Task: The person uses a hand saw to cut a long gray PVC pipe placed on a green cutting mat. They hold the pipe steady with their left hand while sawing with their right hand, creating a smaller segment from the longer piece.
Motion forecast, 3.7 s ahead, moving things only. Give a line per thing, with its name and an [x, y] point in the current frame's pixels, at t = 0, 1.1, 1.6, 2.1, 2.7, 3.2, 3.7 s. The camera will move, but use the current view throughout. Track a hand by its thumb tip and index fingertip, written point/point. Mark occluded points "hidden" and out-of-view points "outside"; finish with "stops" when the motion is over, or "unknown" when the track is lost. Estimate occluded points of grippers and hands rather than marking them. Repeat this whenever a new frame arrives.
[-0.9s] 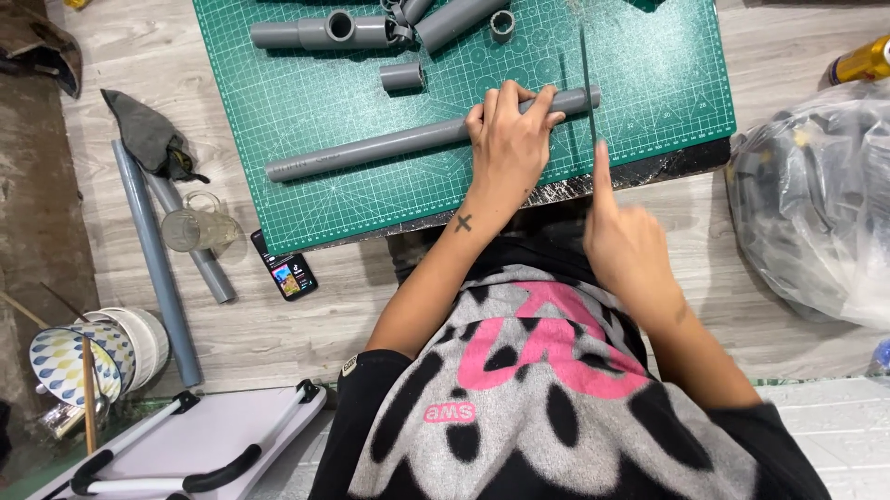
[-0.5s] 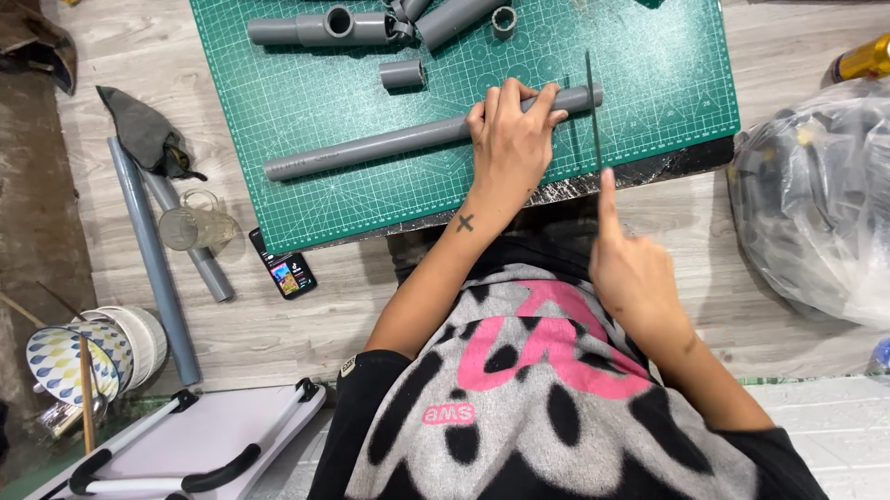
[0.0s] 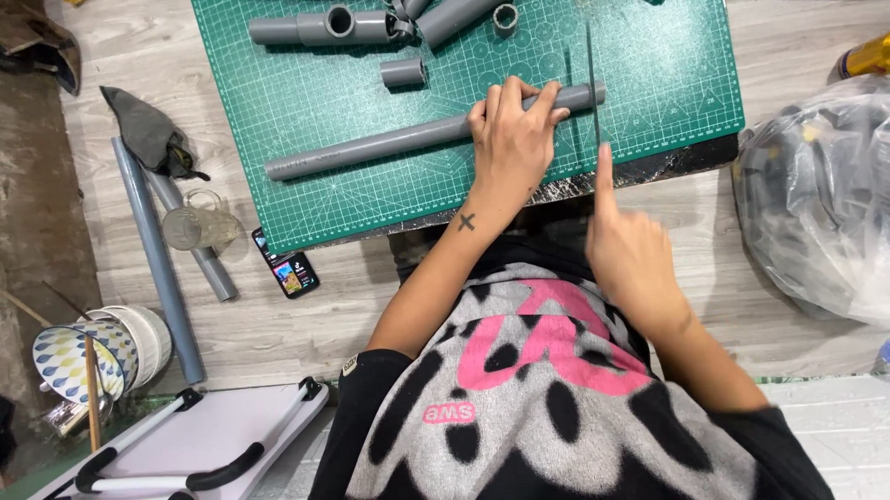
thin hacksaw blade: [594, 87] [594, 118] [600, 120] [584, 30] [595, 113] [594, 113] [582, 38]
right hand: [605, 219]/[606, 146] [603, 244]/[607, 177] [617, 242]/[620, 174] [594, 157]/[598, 88] [604, 237]/[607, 171] [605, 235]/[608, 170] [595, 160]/[598, 90]

